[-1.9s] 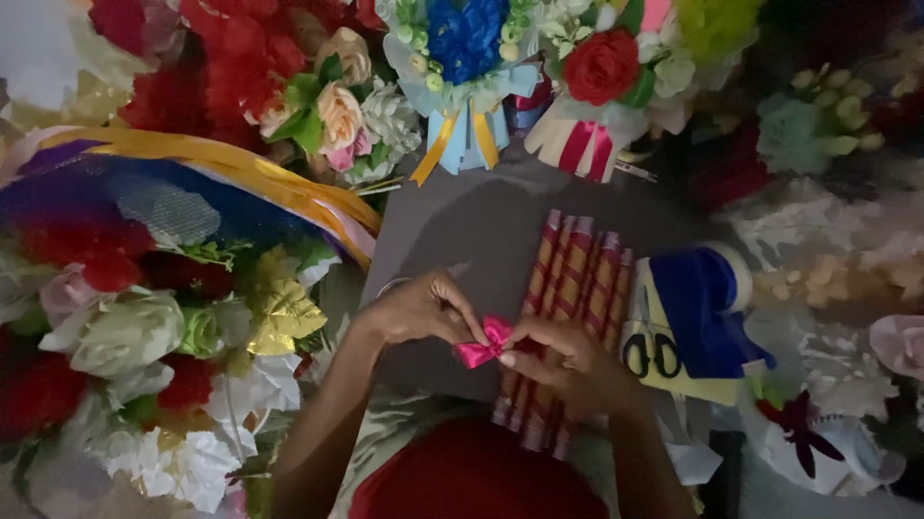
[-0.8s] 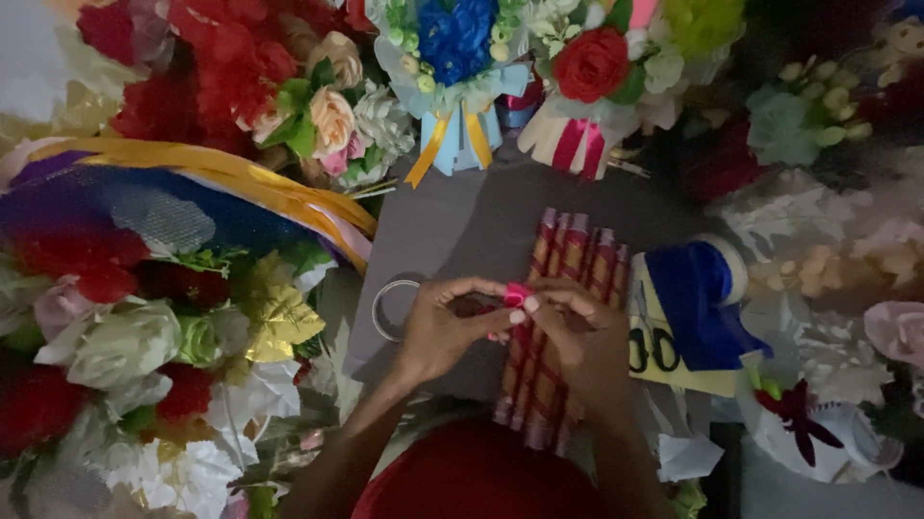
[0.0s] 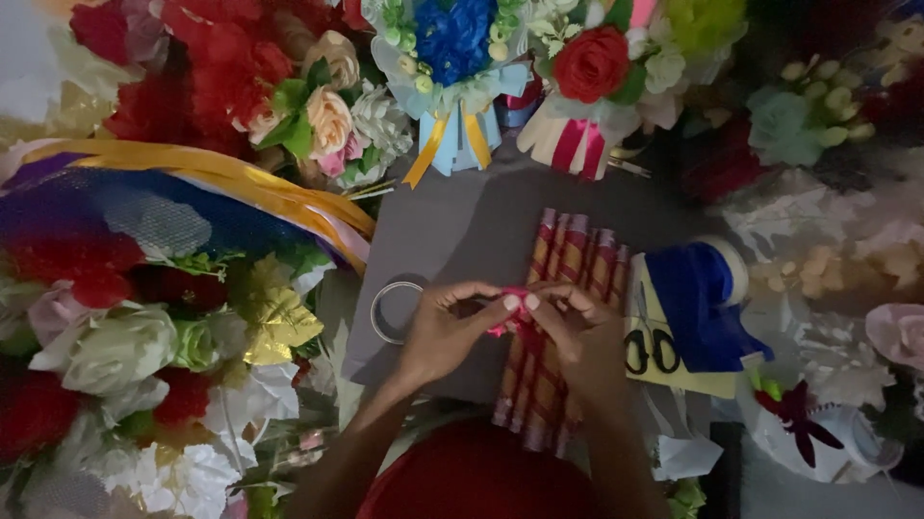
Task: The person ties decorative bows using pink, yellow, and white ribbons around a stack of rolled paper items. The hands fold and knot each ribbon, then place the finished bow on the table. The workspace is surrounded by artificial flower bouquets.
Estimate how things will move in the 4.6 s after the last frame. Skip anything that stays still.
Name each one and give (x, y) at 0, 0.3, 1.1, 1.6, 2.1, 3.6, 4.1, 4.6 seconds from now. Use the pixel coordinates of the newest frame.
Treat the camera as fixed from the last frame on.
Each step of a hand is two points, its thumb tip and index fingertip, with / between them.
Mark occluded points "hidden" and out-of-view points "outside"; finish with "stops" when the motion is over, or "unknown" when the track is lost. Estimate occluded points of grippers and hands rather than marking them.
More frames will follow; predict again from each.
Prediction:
pink ribbon bow: (513, 311) (511, 305) (516, 293) (507, 277) (512, 285) (483, 255) (475, 218) (466, 223)
left hand: (522, 303)/(514, 299) (510, 285)/(510, 293) (519, 326)/(495, 275) (501, 311)/(496, 313) (502, 316)/(513, 313) (471, 253)/(475, 225) (480, 212)/(473, 186) (456, 229)/(445, 201)
right hand: (528, 292)/(521, 300) (530, 287)/(525, 294) (537, 282)/(541, 286) (541, 293)/(587, 256) (516, 320)/(521, 313) (552, 435)/(573, 417) unknown

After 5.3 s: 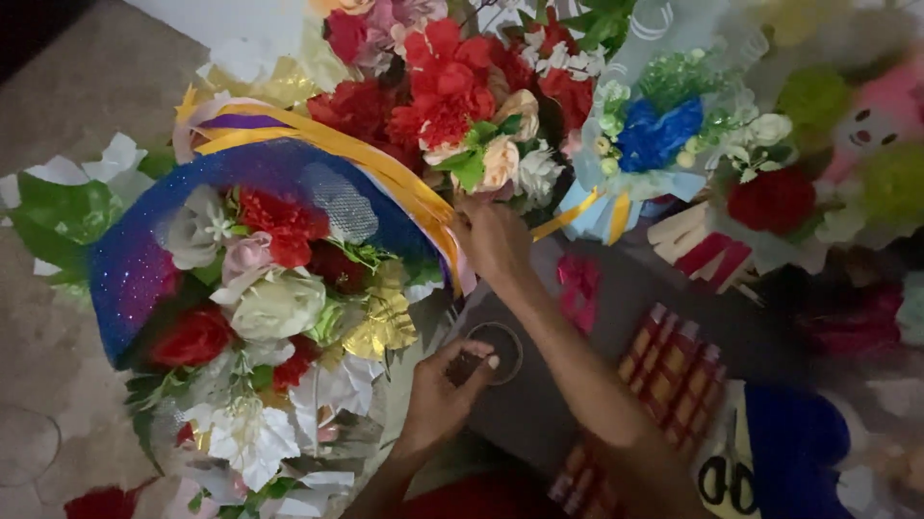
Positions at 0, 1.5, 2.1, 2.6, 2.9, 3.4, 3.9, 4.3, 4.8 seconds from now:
yellow ribbon piece: hidden (674, 456) (645, 479) (634, 436) (620, 431) (619, 431) (615, 413) (612, 392) (669, 468)
left hand: (492, 360)/(494, 354) (678, 389)/(704, 403) (646, 464)/(632, 495) (635, 459)/(623, 484) (633, 424)/(625, 458) (631, 427)/(634, 453) (642, 384)/(657, 376) (654, 361)/(677, 356) (699, 387)/(723, 389)

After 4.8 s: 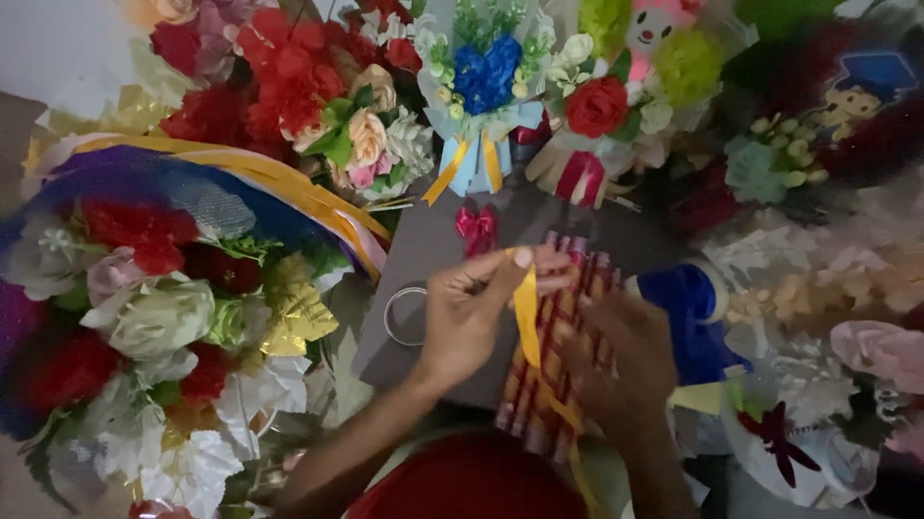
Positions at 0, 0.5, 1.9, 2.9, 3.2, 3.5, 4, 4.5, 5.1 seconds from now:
yellow ribbon piece: (530, 329) (530, 323) (546, 286) (531, 250) (509, 258) (513, 280) (512, 259) (515, 247) (517, 251)
left hand: (532, 252)/(557, 252) (533, 231)/(547, 239) (526, 261)/(532, 285) (489, 250)/(508, 270) (512, 253)/(528, 273) (509, 235)/(532, 248) (529, 235)/(528, 223) (538, 242)/(524, 191) (538, 250)/(526, 197)
right hand: (569, 334)/(587, 310) (536, 298)/(542, 275) (540, 261)/(540, 248) (581, 249)/(578, 216) (496, 285)/(504, 229) (497, 274)/(502, 245) (506, 287)/(504, 295) (519, 305)/(508, 311) (520, 320)/(508, 326)

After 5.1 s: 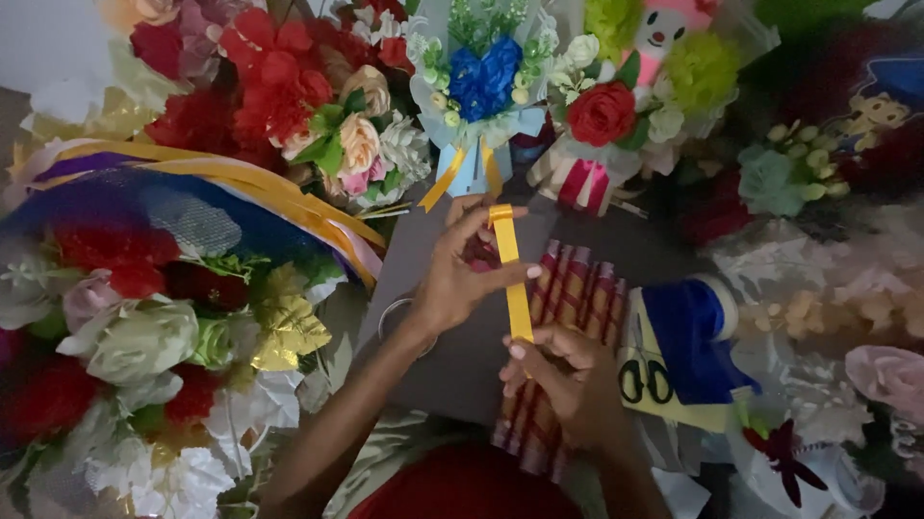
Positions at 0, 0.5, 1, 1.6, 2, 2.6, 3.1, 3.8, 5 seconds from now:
yellow ribbon piece: (513, 271) (556, 288) (545, 295) (546, 315) (528, 318) (516, 263) (512, 267) (556, 303) (520, 294)
left hand: (534, 270)/(523, 213) (537, 329)/(537, 272) (558, 371)/(557, 310) (561, 376)/(559, 310) (559, 364)/(555, 288) (542, 278)/(535, 211) (531, 260)/(523, 207) (552, 341)/(546, 303) (544, 326)/(534, 273)
right hand: (515, 345)/(503, 349) (631, 223)/(586, 250) (567, 183)/(552, 198) (541, 218)/(528, 233) (560, 251)/(542, 251) (517, 321)/(502, 321) (517, 352)/(502, 355) (608, 222)/(583, 236) (543, 314)/(545, 311)

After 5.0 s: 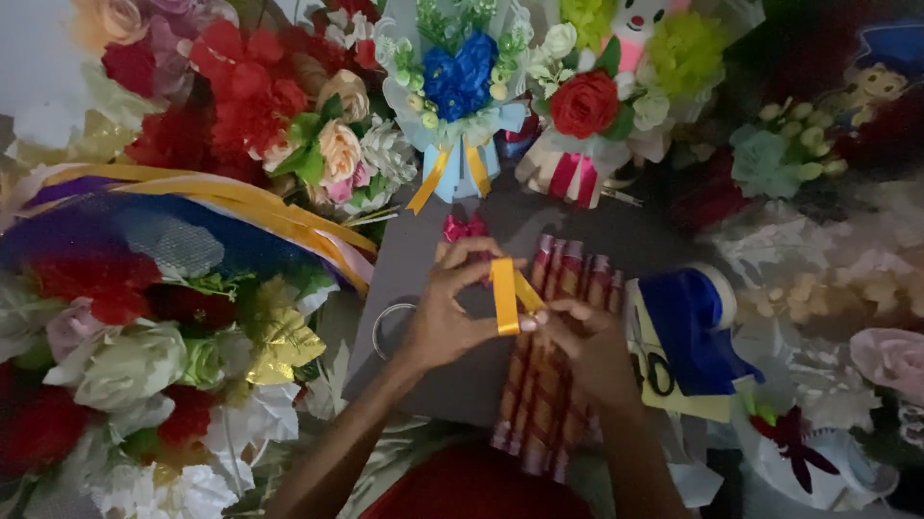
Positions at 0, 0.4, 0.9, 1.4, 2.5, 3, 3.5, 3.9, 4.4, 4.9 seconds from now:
yellow ribbon piece: (508, 296) (519, 299) (526, 284) (523, 281) (525, 311) (525, 314) (516, 308) (534, 319) (530, 326) (524, 331)
left hand: (531, 329)/(520, 275) (529, 312)/(522, 285) (511, 316)/(528, 293) (527, 331)/(528, 290) (551, 332)/(538, 279) (549, 335)/(535, 290) (534, 328)/(520, 281) (545, 344)/(537, 298) (545, 354)/(535, 310) (547, 360)/(530, 317)
right hand: (533, 315)/(536, 310) (534, 343)/(539, 328) (483, 330)/(502, 327) (470, 332)/(488, 297) (534, 316)/(531, 300) (521, 339)/(519, 306) (544, 335)/(548, 323) (568, 324)/(570, 316) (533, 304)/(539, 289) (529, 334)/(528, 307)

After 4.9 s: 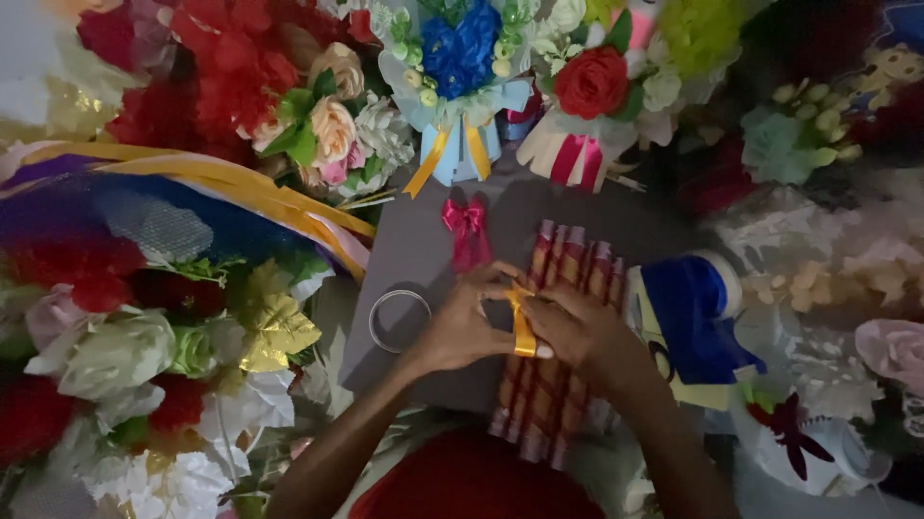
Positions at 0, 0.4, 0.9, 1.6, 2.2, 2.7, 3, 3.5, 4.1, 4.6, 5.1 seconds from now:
yellow ribbon piece: (523, 320) (522, 320) (519, 310) (509, 294) (515, 305) (514, 306) (514, 304) (515, 305) (510, 307) stops
left hand: (545, 351)/(529, 306) (544, 351)/(537, 311) (535, 340)/(528, 296) (517, 313)/(504, 281) (515, 323)/(509, 283) (514, 327)/(508, 294) (524, 322)/(514, 286) (523, 327)/(517, 291) (520, 320)/(515, 299) (525, 320)/(529, 294) (506, 321)/(497, 275)
right hand: (528, 323)/(527, 296) (526, 311)/(533, 319) (515, 312)/(527, 302) (533, 315)/(534, 276) (563, 294)/(541, 281) (529, 307)/(526, 306) (535, 305)/(529, 303) (542, 301)/(537, 299) (542, 288)/(542, 282) (517, 287)/(520, 280) (527, 291)/(530, 288)

